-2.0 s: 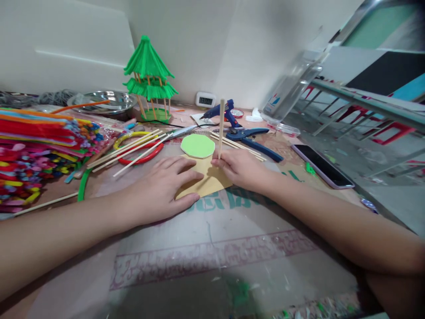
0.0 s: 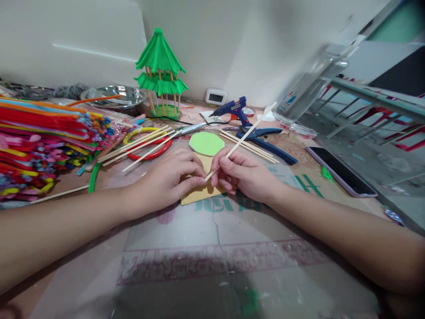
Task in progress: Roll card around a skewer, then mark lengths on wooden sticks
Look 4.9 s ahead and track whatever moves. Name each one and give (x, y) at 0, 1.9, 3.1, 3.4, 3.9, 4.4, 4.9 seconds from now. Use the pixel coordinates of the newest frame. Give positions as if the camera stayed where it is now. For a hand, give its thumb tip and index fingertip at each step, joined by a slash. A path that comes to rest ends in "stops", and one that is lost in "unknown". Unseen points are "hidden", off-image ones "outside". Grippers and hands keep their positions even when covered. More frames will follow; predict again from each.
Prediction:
wooden skewer: (241, 141) (239, 145) (241, 139) (239, 141) (239, 139) (238, 145) (253, 146)
right hand: (219, 158)/(215, 168) (224, 146)/(226, 156) (215, 167)/(217, 180) (215, 167)/(217, 177) (219, 149)/(221, 162) (219, 153)/(217, 164) (217, 157)/(216, 166)

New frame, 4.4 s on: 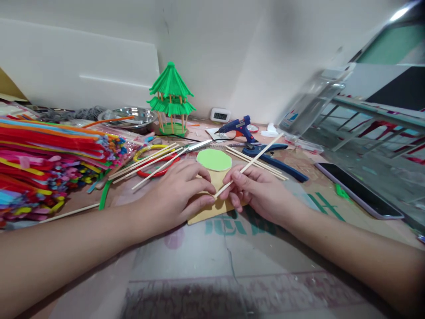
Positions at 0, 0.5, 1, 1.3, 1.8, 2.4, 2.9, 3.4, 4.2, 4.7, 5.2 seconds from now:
wooden skewer: (249, 165) (266, 167) (279, 152) (281, 121) (284, 132) (268, 152) hidden hidden hidden hidden hidden
wooden skewer: (159, 170) (159, 170) (159, 170) (159, 170) (159, 170) (159, 170) (159, 170) (159, 170) (218, 104) (244, 155) (249, 157)
left hand: (215, 198)/(213, 198) (214, 194)/(208, 202) (209, 189)/(205, 192) (210, 204)/(207, 194) (209, 198)/(207, 193) (203, 192)/(206, 190) (202, 192)/(206, 191) (202, 191)/(205, 190) (203, 191)/(205, 190) (211, 189)/(211, 189) (209, 189)/(209, 195)
right hand: (230, 173)/(227, 184) (229, 178)/(227, 185) (257, 156)/(248, 172) (262, 140)/(262, 161) (276, 134)/(278, 160) (277, 159)/(286, 177) (261, 165)/(246, 154) (226, 155)/(219, 155) (203, 136)/(208, 143) (219, 168)/(219, 175) (215, 174)/(221, 181)

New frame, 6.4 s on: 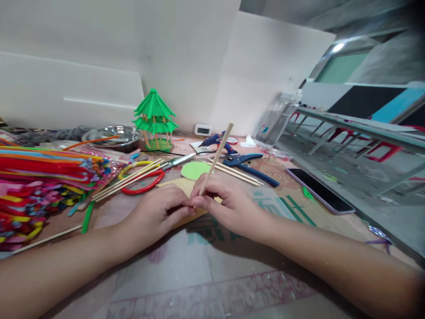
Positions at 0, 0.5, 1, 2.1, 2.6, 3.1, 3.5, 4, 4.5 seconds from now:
wooden skewer: (215, 162) (186, 172) (208, 132) (168, 179) (174, 210) (174, 160) (161, 148) (151, 147) (147, 155)
scissors with red and yellow handles: (163, 167) (163, 167) (163, 167) (224, 157) (219, 148) (234, 141) (242, 142) (238, 157) (230, 175)
left hand: (193, 206)/(190, 212) (150, 179)/(162, 172) (160, 185)/(146, 189) (193, 196)/(196, 206) (193, 250)/(216, 237) (170, 167)/(172, 146) (150, 150)/(147, 167) (139, 149)/(152, 153) (143, 149)/(155, 161)
right hand: (193, 191)/(196, 203) (207, 179)/(212, 189) (230, 146)/(222, 150) (199, 178)/(203, 182) (194, 175)/(200, 177) (208, 167)/(223, 170) (227, 158)/(232, 137) (226, 174)/(232, 153) (222, 188)/(227, 167)

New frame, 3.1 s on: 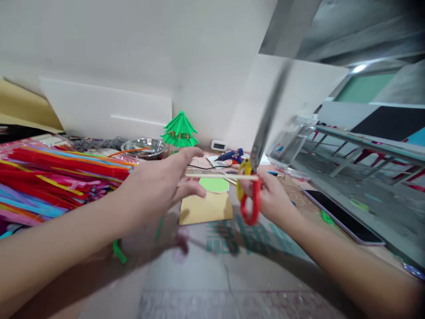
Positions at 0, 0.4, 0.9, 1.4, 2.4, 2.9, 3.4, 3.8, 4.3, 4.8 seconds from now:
wooden skewer: (216, 176) (199, 167) (190, 165) (189, 171) (190, 174) (189, 175) (184, 167) stops
scissors with red and yellow handles: (254, 161) (262, 161) (258, 174) (251, 191) (249, 194) (249, 198) (249, 191) (246, 195) (248, 191) (248, 192)
left hand: (204, 180)/(202, 163) (188, 165)/(181, 177) (178, 163)/(185, 167) (183, 164)/(189, 173) (181, 166)/(189, 177) (183, 168)/(189, 180) (179, 162)/(184, 172) (179, 163)/(187, 176) (179, 163)/(185, 174) (180, 163)/(186, 172)
right hand: (231, 183)/(243, 186) (247, 176)/(251, 157) (246, 189)/(251, 172) (242, 202)/(246, 184) (240, 206)/(242, 187) (240, 203)/(241, 190) (240, 206)/(244, 183) (240, 207)/(243, 186) (243, 203)/(244, 188) (238, 210)/(243, 184)

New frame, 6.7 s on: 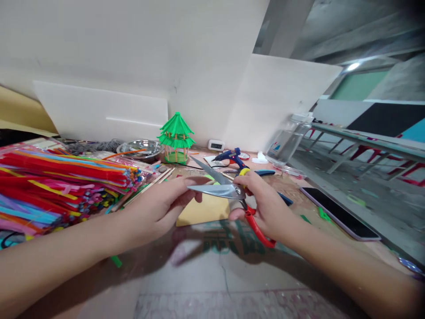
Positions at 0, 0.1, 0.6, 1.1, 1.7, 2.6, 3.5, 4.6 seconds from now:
wooden skewer: (196, 187) (195, 187) (196, 190) (196, 190) (196, 191) (194, 192) (190, 186) (184, 194)
scissors with red and yellow handles: (237, 191) (235, 192) (236, 195) (236, 194) (236, 195) (234, 199) (241, 181) (231, 196)
left hand: (189, 196)/(201, 199) (189, 195)/(204, 193) (193, 197)/(203, 203) (192, 198)/(202, 205) (193, 199)/(211, 190) (193, 198)/(206, 203) (192, 189)/(203, 191) (184, 200)/(188, 214)
right hand: (226, 215)/(230, 187) (227, 218)/(229, 187) (225, 221)/(228, 189) (224, 220)/(228, 188) (225, 221)/(228, 188) (228, 233)/(223, 196) (228, 190)/(229, 176) (220, 220)/(224, 192)

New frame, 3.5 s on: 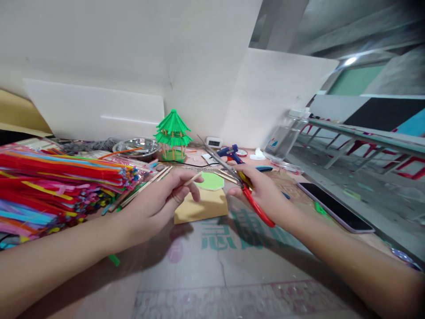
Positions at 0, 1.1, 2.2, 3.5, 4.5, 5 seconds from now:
wooden skewer: (186, 183) (180, 192) (188, 193) (183, 186) (154, 150) (195, 173)
scissors with red and yellow handles: (238, 178) (228, 193) (231, 196) (229, 199) (192, 167) (192, 166)
left hand: (189, 187)/(199, 188) (180, 198)/(185, 211) (187, 196)/(193, 205) (181, 198)/(191, 207) (165, 135)/(170, 156) (181, 189)/(202, 191)
right hand: (225, 187)/(226, 173) (217, 216)/(221, 189) (215, 212)/(222, 197) (217, 218)/(222, 200) (201, 168)/(187, 163) (199, 151)/(192, 167)

